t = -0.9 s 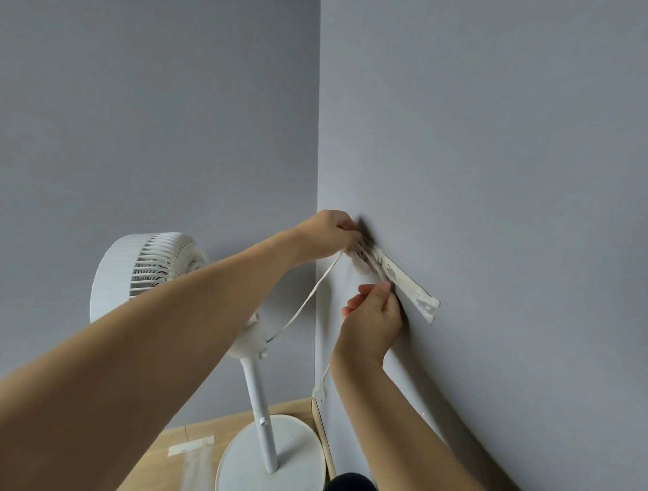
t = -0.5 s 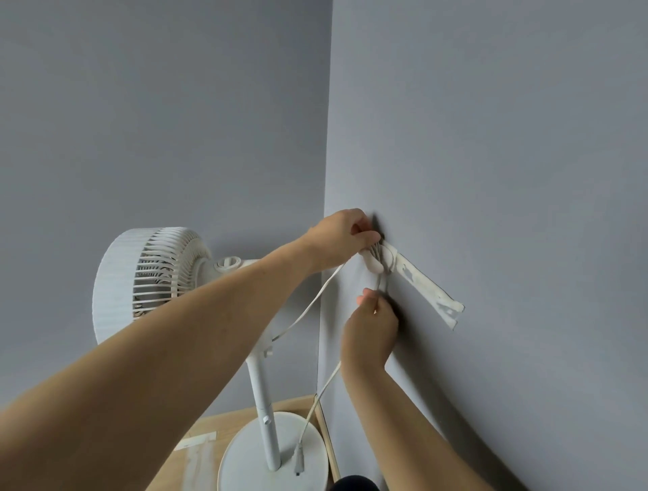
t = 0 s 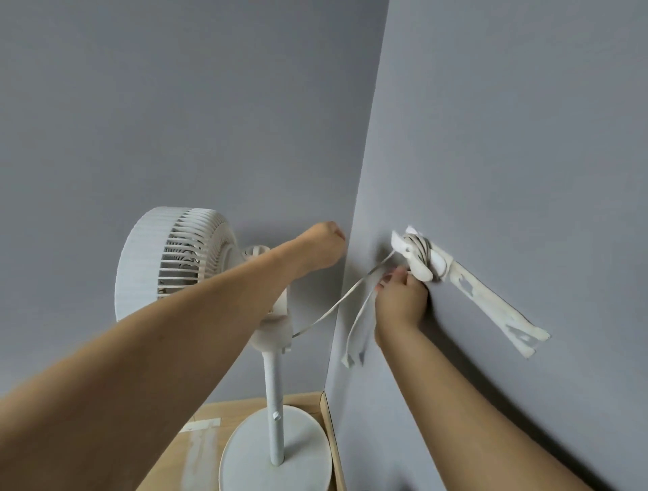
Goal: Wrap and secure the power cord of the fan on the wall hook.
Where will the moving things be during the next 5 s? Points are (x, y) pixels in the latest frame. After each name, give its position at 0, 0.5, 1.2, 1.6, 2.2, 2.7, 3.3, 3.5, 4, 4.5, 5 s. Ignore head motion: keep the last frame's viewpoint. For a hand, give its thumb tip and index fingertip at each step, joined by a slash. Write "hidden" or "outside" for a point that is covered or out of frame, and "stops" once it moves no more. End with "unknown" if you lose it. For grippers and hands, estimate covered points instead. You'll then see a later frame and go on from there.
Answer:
white power cord with plug: (419, 251) (420, 247) (424, 253) (436, 262) (428, 269) (422, 252) (423, 249) (420, 248) (427, 256) (424, 251) (403, 221)
left hand: (335, 240)/(344, 241) (353, 248)/(350, 260) (443, 226)/(424, 240) (435, 240)/(421, 243) (428, 243)/(414, 241) (345, 254)/(349, 256) (353, 244)/(352, 245) (367, 196)/(358, 190) (440, 222)/(440, 200) (419, 187)/(410, 181) (396, 168)/(394, 171)
right hand: (397, 269)/(380, 274) (399, 254)/(394, 241) (378, 298)/(372, 265) (439, 323)/(435, 356) (416, 323)/(404, 316) (397, 280)/(379, 284) (386, 256)/(381, 250) (380, 274)/(368, 272) (403, 307)/(381, 295) (420, 295)/(397, 286) (408, 221)/(394, 237)

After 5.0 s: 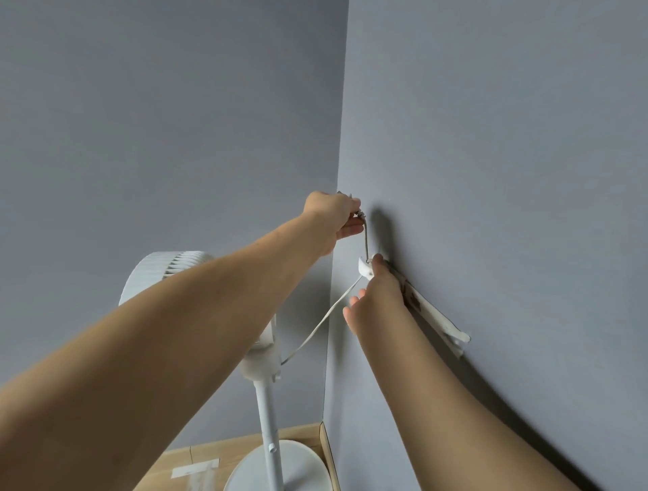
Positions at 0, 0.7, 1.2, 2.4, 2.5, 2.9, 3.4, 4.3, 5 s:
white power cord with plug: (366, 250) (371, 246) (370, 245) (383, 271) (385, 274) (398, 286) (401, 294) (388, 283) (391, 286)
left hand: (356, 206)/(354, 209) (366, 198)/(362, 199) (368, 197)/(363, 197) (387, 220)/(383, 219) (389, 235)/(387, 235) (399, 292)/(400, 269) (359, 273)/(397, 285) (379, 263)/(370, 259) (389, 269)/(371, 264)
right hand: (368, 250)/(360, 264) (373, 252)/(368, 267) (372, 247)/(370, 262) (387, 301)/(373, 296) (391, 314)/(376, 307) (401, 336)/(380, 325) (405, 315)/(383, 316) (382, 326)/(366, 320) (367, 311)/(350, 314)

